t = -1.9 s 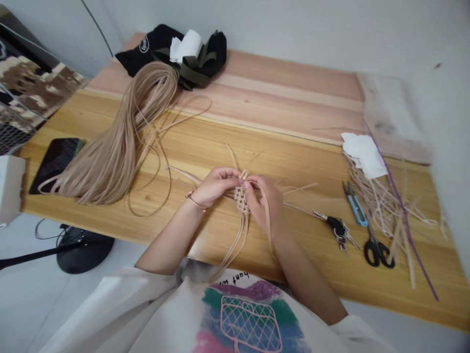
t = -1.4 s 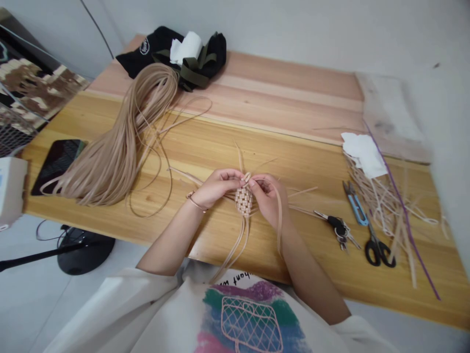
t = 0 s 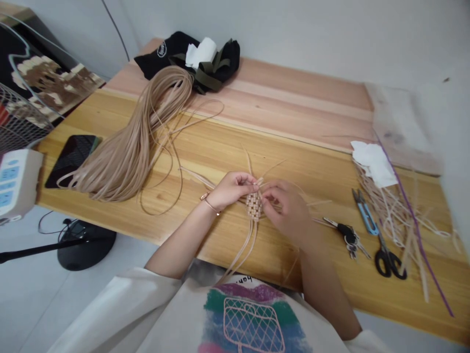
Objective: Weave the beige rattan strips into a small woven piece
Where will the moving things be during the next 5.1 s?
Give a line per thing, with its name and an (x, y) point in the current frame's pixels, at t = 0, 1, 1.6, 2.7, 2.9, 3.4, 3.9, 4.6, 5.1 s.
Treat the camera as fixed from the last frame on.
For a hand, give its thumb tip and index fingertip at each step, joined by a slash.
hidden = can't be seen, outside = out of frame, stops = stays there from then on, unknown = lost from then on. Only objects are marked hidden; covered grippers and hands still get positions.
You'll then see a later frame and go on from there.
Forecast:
right hand: (263, 200)/(260, 203) (266, 199)/(265, 203) (263, 200)/(257, 200) (265, 187)/(269, 181) (265, 187)/(269, 180) (263, 187)/(263, 188) (264, 191)/(256, 185) (284, 171)/(274, 162) (279, 180)/(273, 177)

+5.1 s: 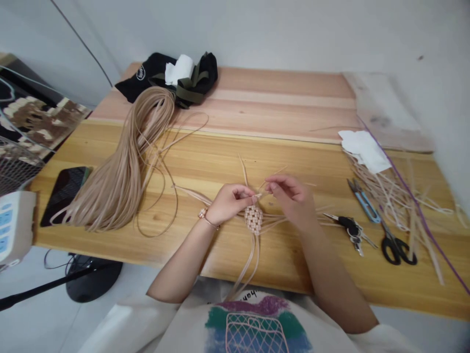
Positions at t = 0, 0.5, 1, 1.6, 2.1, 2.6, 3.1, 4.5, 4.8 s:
left hand: (261, 200)/(256, 200) (262, 193)/(252, 205) (255, 191)/(252, 200) (255, 187)/(258, 190) (254, 185)/(257, 184) (253, 183)/(257, 184) (255, 184)/(257, 190) (262, 187)/(253, 202) (262, 189)/(254, 202)
right hand: (270, 184)/(264, 182) (267, 189)/(252, 183) (264, 187)/(266, 204) (261, 186)/(265, 192) (262, 184)/(267, 186) (261, 181)/(267, 183) (263, 181)/(268, 182) (266, 181)/(275, 182) (271, 176)/(278, 178)

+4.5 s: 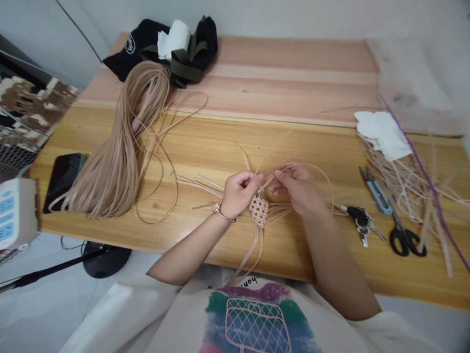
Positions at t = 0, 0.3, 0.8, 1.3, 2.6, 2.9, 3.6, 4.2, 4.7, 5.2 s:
small woven beige rattan piece with loose strip ends: (258, 209) (259, 209) (259, 208) (256, 214) (263, 216) (263, 214) (263, 216) (261, 219) (260, 221) (264, 234)
left hand: (265, 175)/(255, 191) (265, 177)/(256, 191) (257, 167)/(253, 181) (256, 170)/(254, 183) (270, 200)/(261, 192) (268, 190)/(260, 185) (263, 216)/(259, 180) (262, 200)/(259, 190) (262, 205)/(260, 192) (262, 222)/(256, 210)
right hand: (270, 169)/(279, 169) (275, 164)/(283, 165) (256, 180)/(263, 190) (254, 196)/(261, 202) (260, 189)/(265, 191) (261, 187)/(266, 189) (259, 195)/(263, 191) (259, 208)/(259, 195) (260, 204)/(260, 196) (261, 218)/(264, 212)

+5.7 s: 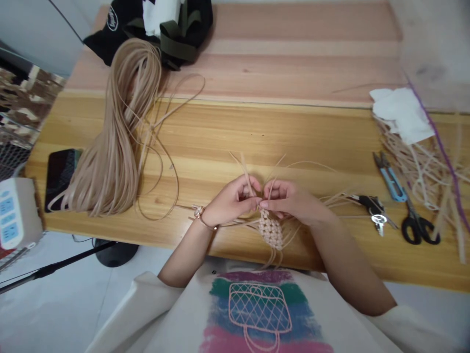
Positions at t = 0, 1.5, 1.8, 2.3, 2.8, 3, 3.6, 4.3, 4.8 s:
small woven beige rattan piece with loose strip ends: (270, 228) (273, 231) (275, 234) (271, 231) (273, 194) (281, 181) (282, 180) (278, 189) (278, 190)
left hand: (265, 201)/(260, 192) (274, 210)/(246, 203) (275, 217)/(247, 207) (264, 183)/(256, 200) (276, 200)/(250, 155) (275, 200)/(270, 174) (292, 196)/(282, 168) (287, 203)/(278, 184) (289, 204)/(281, 183)
right hand: (259, 205)/(267, 199) (265, 199)/(269, 195) (267, 198)/(268, 194) (266, 202)/(267, 205) (281, 168)/(283, 171) (297, 160)/(297, 162) (297, 170)/(294, 170) (290, 184)/(284, 183) (290, 182)/(284, 188)

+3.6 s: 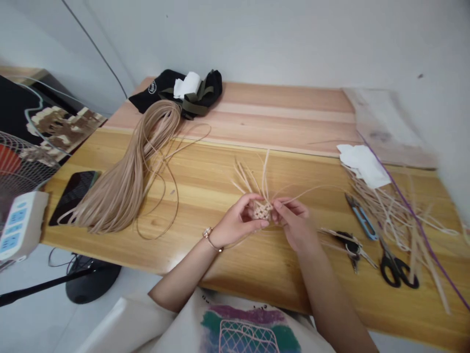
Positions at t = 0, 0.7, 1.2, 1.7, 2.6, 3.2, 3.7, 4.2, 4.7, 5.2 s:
small woven beige rattan piece with loose strip ends: (262, 211) (259, 218) (259, 219) (258, 219) (246, 233) (245, 238) (245, 239) (246, 235) stops
left hand: (270, 225)/(263, 201) (265, 231)/(260, 214) (267, 232)/(263, 214) (264, 229)/(262, 211) (252, 201)/(249, 215) (247, 200)/(245, 215) (249, 200)/(246, 215) (260, 222)/(256, 204) (257, 231)/(259, 209) (258, 221)/(256, 206)
right hand: (273, 203)/(273, 203) (267, 214)/(264, 214) (267, 213)/(265, 217) (267, 218)/(263, 212) (251, 223)/(250, 220) (251, 226)/(250, 225) (252, 227)/(251, 226) (254, 218)/(258, 217) (255, 213)/(260, 215) (257, 212)/(261, 215)

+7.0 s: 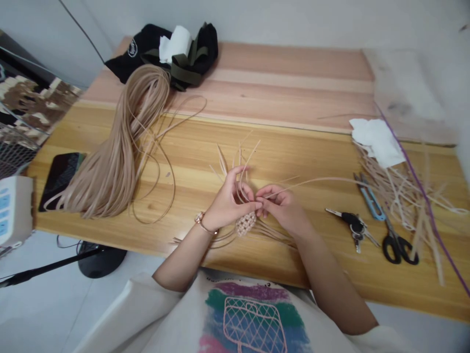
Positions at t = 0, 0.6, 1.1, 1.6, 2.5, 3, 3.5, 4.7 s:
small woven beige rattan piece with loose strip ends: (246, 221) (247, 222) (249, 218) (241, 231) (239, 234) (240, 231) (242, 212) (255, 238)
left hand: (264, 206)/(249, 169) (261, 209)/(259, 173) (249, 181)/(253, 176) (253, 181)/(257, 181) (251, 178)/(256, 181) (251, 179)/(253, 189) unknown
right hand: (253, 199)/(257, 198) (262, 190)/(264, 188) (265, 191)/(265, 190) (248, 211)/(250, 219) (245, 219)/(247, 222) (247, 214)/(248, 218) (250, 199)/(249, 203) (271, 192)/(269, 201)

